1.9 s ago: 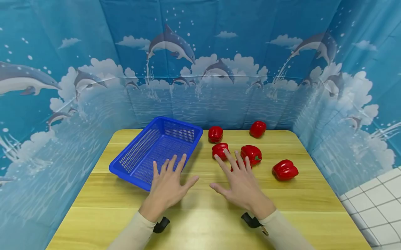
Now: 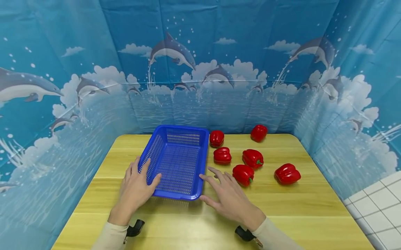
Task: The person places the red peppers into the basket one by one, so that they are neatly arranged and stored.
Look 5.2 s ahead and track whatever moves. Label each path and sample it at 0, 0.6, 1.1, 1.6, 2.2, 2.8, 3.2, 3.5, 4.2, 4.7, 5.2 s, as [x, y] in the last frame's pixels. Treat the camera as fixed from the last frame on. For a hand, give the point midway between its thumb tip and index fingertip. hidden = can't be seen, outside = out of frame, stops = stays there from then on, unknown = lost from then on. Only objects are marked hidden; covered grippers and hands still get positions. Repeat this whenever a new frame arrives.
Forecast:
blue plastic basket: [176, 162] [186, 164] stops
red bell pepper: [243, 175] [243, 175] [243, 175] [242, 174] [242, 171] [235, 153] [221, 143] [207, 138] [190, 136] [181, 144] [175, 145]
left hand: [162, 166] [168, 173] [171, 174] stops
right hand: [206, 185] [221, 182] [241, 169] [246, 173] [247, 170] [241, 151] [226, 141] [213, 138] [195, 136] [185, 145] [180, 144]

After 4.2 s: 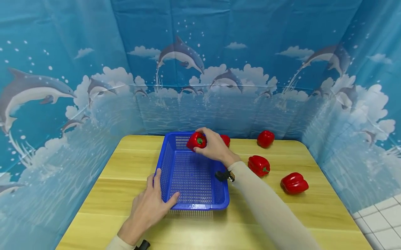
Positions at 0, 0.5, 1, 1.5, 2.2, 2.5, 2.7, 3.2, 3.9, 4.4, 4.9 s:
red bell pepper: [197, 142] [187, 149] [181, 149] stops
right hand: [201, 141] [191, 149] [185, 148] [185, 148] [195, 147] [204, 143] [210, 142] [229, 144] [235, 155] [234, 159] [235, 159]

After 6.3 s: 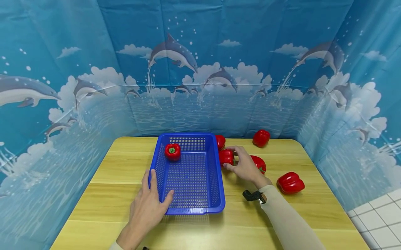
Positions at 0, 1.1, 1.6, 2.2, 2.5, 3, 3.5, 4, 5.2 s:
red bell pepper: [226, 158] [225, 145] [209, 141] [192, 145] [190, 149] stops
right hand: [232, 156] [228, 143] [211, 139] [195, 143] [193, 147] [192, 150] [193, 152] [194, 150] [210, 143]

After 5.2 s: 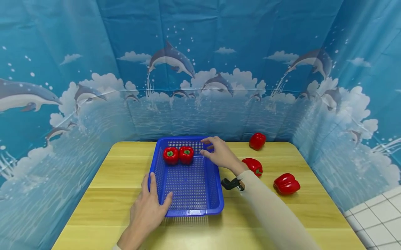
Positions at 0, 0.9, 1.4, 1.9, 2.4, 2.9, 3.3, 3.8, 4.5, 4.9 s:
red bell pepper: [253, 167] [253, 167] [253, 167] [247, 168] [247, 169] [247, 168] [247, 168] [246, 168] [244, 165] [241, 164]
right hand: [208, 146] [248, 153] [253, 159] [251, 164] [252, 165] [252, 165] [252, 164] [252, 164] [252, 161] [248, 161]

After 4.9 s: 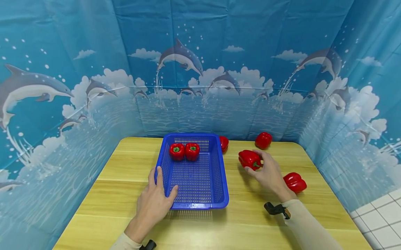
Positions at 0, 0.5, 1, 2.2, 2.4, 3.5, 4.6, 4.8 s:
red bell pepper: [250, 160] [248, 158] [241, 156] [220, 150] [216, 149] [190, 151] [178, 161] [178, 162]
right hand: [256, 158] [252, 157] [245, 155] [225, 148] [221, 148] [194, 149] [182, 160] [182, 160]

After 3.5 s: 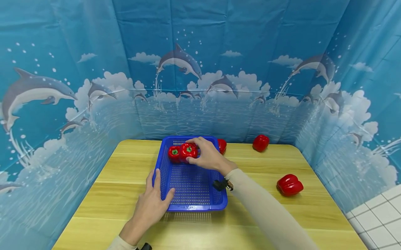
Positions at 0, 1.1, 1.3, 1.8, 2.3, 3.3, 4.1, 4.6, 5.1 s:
red bell pepper: [189, 153] [177, 163] [177, 164] [173, 164] stops
right hand: [193, 151] [181, 162] [181, 163] [180, 163] [183, 162] [199, 166] [238, 168] [262, 175] [280, 181]

